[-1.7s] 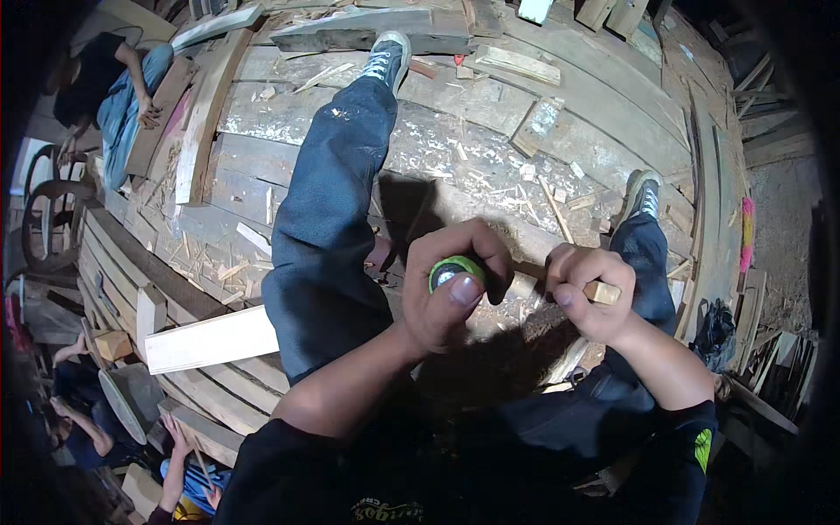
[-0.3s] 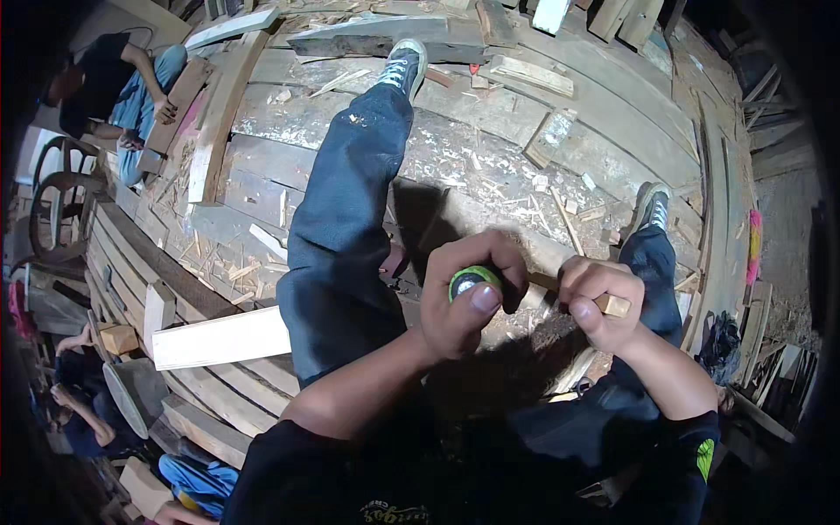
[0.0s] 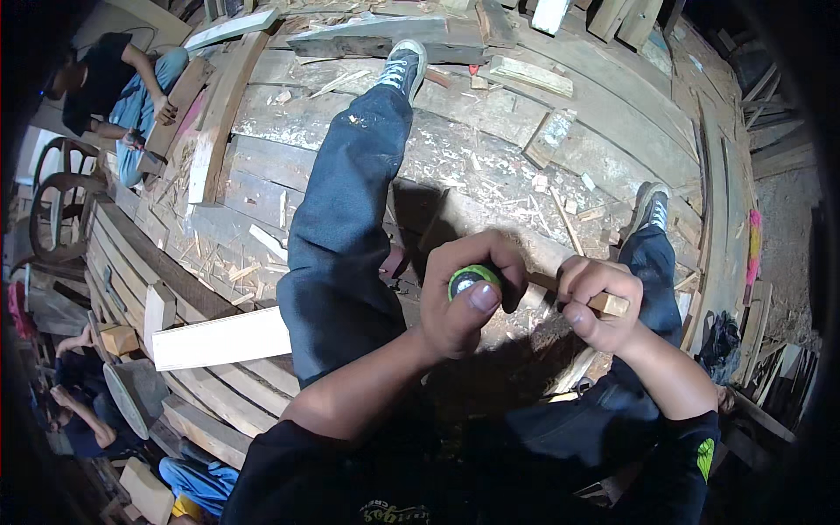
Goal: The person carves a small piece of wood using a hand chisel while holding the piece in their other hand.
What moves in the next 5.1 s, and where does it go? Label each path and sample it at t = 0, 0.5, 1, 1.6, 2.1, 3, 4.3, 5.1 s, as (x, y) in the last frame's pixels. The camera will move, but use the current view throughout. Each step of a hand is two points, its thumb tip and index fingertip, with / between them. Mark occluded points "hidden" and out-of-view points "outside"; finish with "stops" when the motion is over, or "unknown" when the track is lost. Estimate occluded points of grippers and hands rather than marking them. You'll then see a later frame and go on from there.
right hand: (566, 309)/(577, 305) (573, 302)/(586, 289) (571, 304)/(587, 292) (571, 304)/(588, 292) (570, 303)/(588, 289) (565, 302)/(585, 289) (559, 301)/(560, 289) (564, 308)/(563, 305)

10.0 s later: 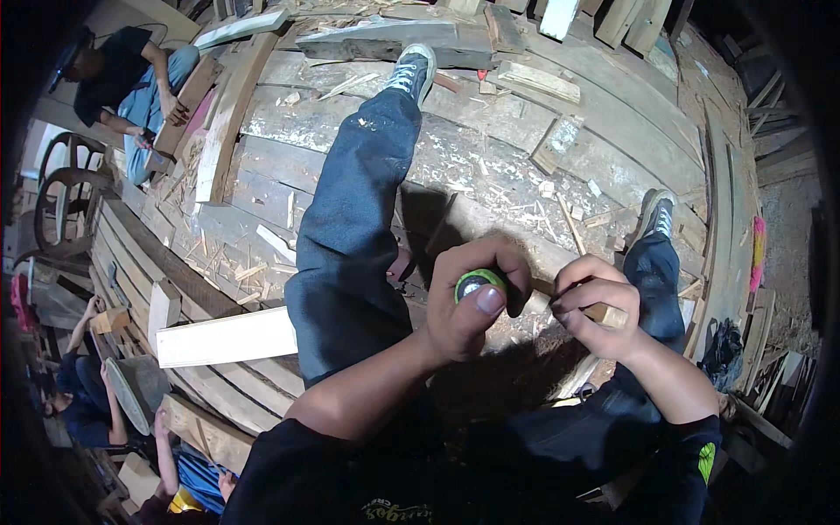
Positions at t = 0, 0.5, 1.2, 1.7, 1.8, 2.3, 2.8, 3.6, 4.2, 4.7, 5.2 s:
green-handled chisel: (479, 283) (479, 283) (480, 284) (481, 284) (480, 284) (479, 286) (479, 287) (479, 286) (479, 285) (424, 250) (457, 263)
left hand: (493, 295)/(511, 288) (494, 295)/(513, 288) (496, 296)/(512, 287) (497, 295)/(513, 287) (498, 295)/(514, 285) (496, 299)/(512, 288) (494, 299)/(510, 289) (494, 297)/(511, 288) (494, 292)/(514, 292) (356, 217)/(422, 233) (412, 232)/(462, 251)
right hand: (566, 314)/(561, 308) (565, 313)/(564, 305) (559, 311)/(554, 303) (559, 314)/(557, 311) (558, 315)/(557, 311) (559, 312)/(557, 306) (561, 313)/(559, 308) (561, 314)/(557, 306) (568, 332)/(571, 319) (569, 321)/(588, 325) (558, 336)/(579, 333)

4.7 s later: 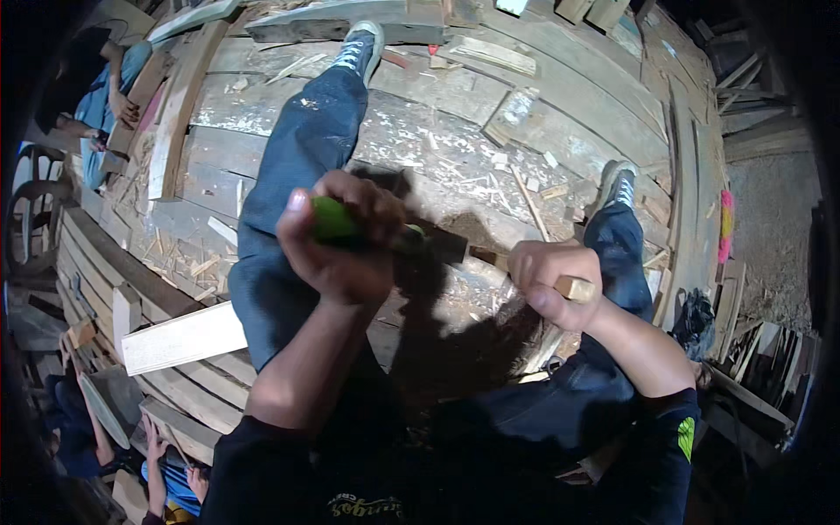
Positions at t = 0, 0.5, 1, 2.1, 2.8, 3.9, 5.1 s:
green-handled chisel: (357, 227) (393, 239) (402, 246) (394, 268) (427, 319) (378, 328) (365, 254)
square wooden stick: (567, 285) (559, 297) (561, 293) (560, 303) (565, 302) (571, 282) (560, 300)
left hand: (284, 197)/(355, 209) (340, 208)/(399, 225) (371, 220)/(420, 240) (382, 269)/(434, 273) (433, 344)/(460, 310) (352, 376)/(437, 327) (279, 231)/(376, 238)
right hand: (523, 294)/(546, 298) (513, 311)/(536, 307) (515, 302)/(537, 306) (511, 317)/(536, 313) (514, 312)/(541, 310) (528, 286)/(547, 296) (516, 307)/(540, 310)

